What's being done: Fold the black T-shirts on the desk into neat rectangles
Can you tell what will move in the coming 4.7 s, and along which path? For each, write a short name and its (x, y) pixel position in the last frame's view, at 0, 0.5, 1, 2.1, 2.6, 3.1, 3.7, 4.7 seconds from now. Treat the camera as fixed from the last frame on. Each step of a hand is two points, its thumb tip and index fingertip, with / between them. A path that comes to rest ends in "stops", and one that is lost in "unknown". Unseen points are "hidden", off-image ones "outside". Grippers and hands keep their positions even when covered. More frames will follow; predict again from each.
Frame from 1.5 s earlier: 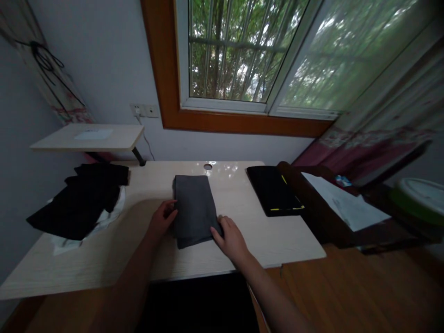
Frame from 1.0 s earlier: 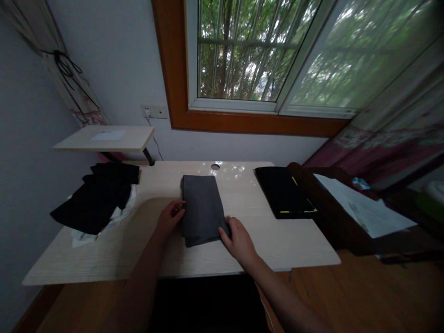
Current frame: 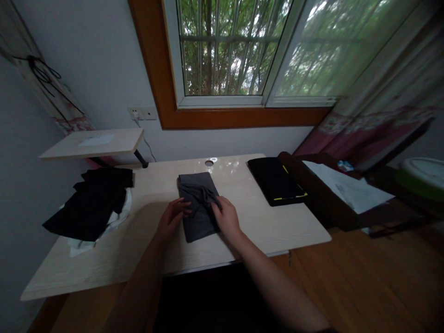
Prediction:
gray T-shirt with black lettering: (199, 205) (217, 202) (215, 202) (216, 202) (214, 201) (215, 196) (204, 198) (201, 191)
left hand: (182, 214)/(183, 200) (192, 220)/(195, 207) (190, 214)/(191, 202) (190, 212)/(194, 205) (173, 204)/(168, 192) (203, 225)/(203, 209) (184, 219)/(182, 209) (147, 180)/(141, 172)
right hand: (213, 204)/(209, 199) (261, 206)/(265, 196) (245, 199)/(247, 189) (232, 191)/(239, 180) (228, 219)/(228, 202) (212, 218)/(206, 212) (186, 223)/(180, 210) (242, 167)/(239, 161)

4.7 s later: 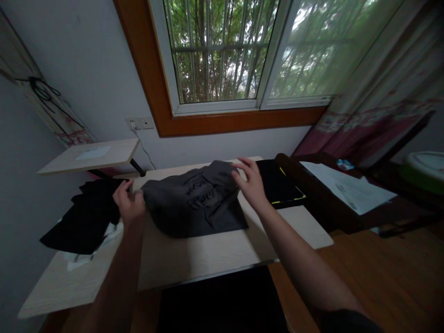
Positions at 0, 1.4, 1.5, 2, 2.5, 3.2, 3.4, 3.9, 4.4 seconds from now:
gray T-shirt with black lettering: (194, 199) (204, 224) (204, 225) (203, 225) (200, 227) (203, 230) (204, 231) (203, 221) (208, 207)
left hand: (141, 190)/(136, 182) (171, 222)/(175, 221) (181, 221)/(184, 216) (179, 215)/(181, 210) (176, 228)/(180, 218) (187, 221)/(185, 207) (188, 214)/(188, 204) (172, 200)/(161, 185) (135, 205)/(137, 203)
right hand: (234, 173)/(232, 167) (254, 192)/(249, 192) (241, 195)/(236, 194) (206, 208)/(210, 201) (196, 209)/(194, 207) (199, 196)/(197, 194) (194, 188)/(191, 187) (195, 167)/(194, 168) (226, 149)/(223, 150)

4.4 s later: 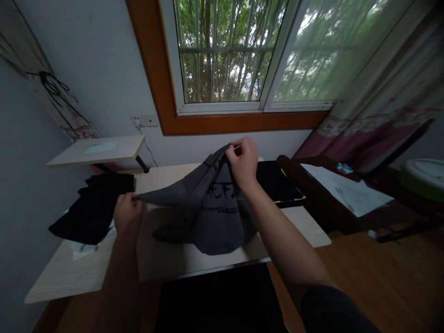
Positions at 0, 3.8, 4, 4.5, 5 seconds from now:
gray T-shirt with black lettering: (212, 203) (103, 212) (104, 212) (90, 215) (90, 215)
left hand: (140, 200)/(142, 197) (112, 182)/(109, 178) (111, 183)/(107, 178) (145, 194)/(150, 188) (169, 210)/(172, 203)
right hand: (231, 148)/(229, 149) (224, 213)/(218, 212) (224, 213)/(218, 212) (228, 210)/(221, 208) (261, 196)/(256, 190)

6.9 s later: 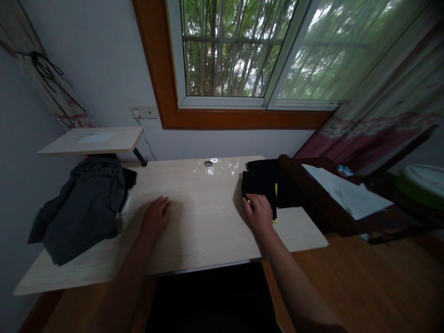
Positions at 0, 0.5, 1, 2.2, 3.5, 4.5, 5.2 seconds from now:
black T-shirt with yellow and white print: (259, 190) (210, 203) (209, 211) (191, 215) (201, 211) (207, 208) (215, 205)
left hand: (167, 209)/(171, 203) (167, 209)/(171, 202) (170, 211)/(176, 204) (161, 205)/(168, 201) (161, 204)/(158, 194) (172, 213)/(181, 204) (173, 213)/(180, 204)
right hand: (246, 201)/(244, 198) (198, 236)/(195, 231) (227, 211)/(224, 204) (199, 223)/(192, 214) (233, 193)/(230, 186) (224, 202)/(218, 199) (261, 208)/(257, 204)

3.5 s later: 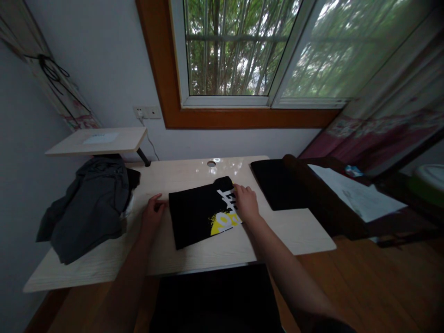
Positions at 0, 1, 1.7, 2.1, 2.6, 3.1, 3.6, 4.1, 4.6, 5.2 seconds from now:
black T-shirt with yellow and white print: (204, 212) (211, 209) (218, 205) (218, 205) (217, 206) (221, 206) (224, 206) (218, 206) (218, 206) (211, 199)
left hand: (164, 204)/(161, 195) (176, 213)/(184, 205) (177, 214)/(184, 204) (177, 214)/(184, 206) (177, 214)/(183, 206) (176, 213)/(183, 206) (176, 213)/(183, 205) (176, 212)/(182, 204) (175, 198)/(176, 194) (163, 189)/(163, 191)
right hand: (237, 193)/(234, 186) (228, 203)/(222, 200) (265, 209)/(261, 205) (259, 207)/(252, 194) (221, 213)/(219, 199) (262, 203)/(261, 204) (285, 201)/(284, 192) (227, 200)/(227, 189) (232, 200)/(231, 191) (226, 196)/(223, 190)

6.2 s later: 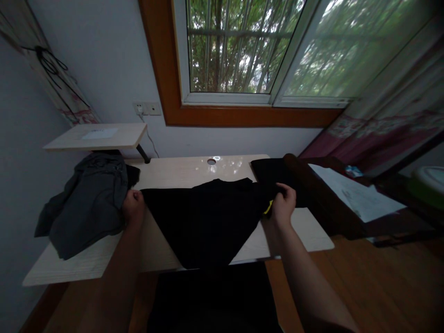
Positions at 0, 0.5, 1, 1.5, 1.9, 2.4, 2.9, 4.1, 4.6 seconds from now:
black T-shirt with yellow and white print: (208, 217) (206, 221) (206, 221) (204, 218) (204, 218) (205, 215) hidden (194, 198) (107, 188)
left hand: (140, 193)/(140, 194) (159, 197)/(160, 191) (158, 196)/(160, 196) (153, 194)/(155, 193) (151, 194)/(153, 193) (147, 193)/(147, 194) (153, 194)/(154, 196) (196, 213)/(181, 189) (104, 198)/(78, 179)

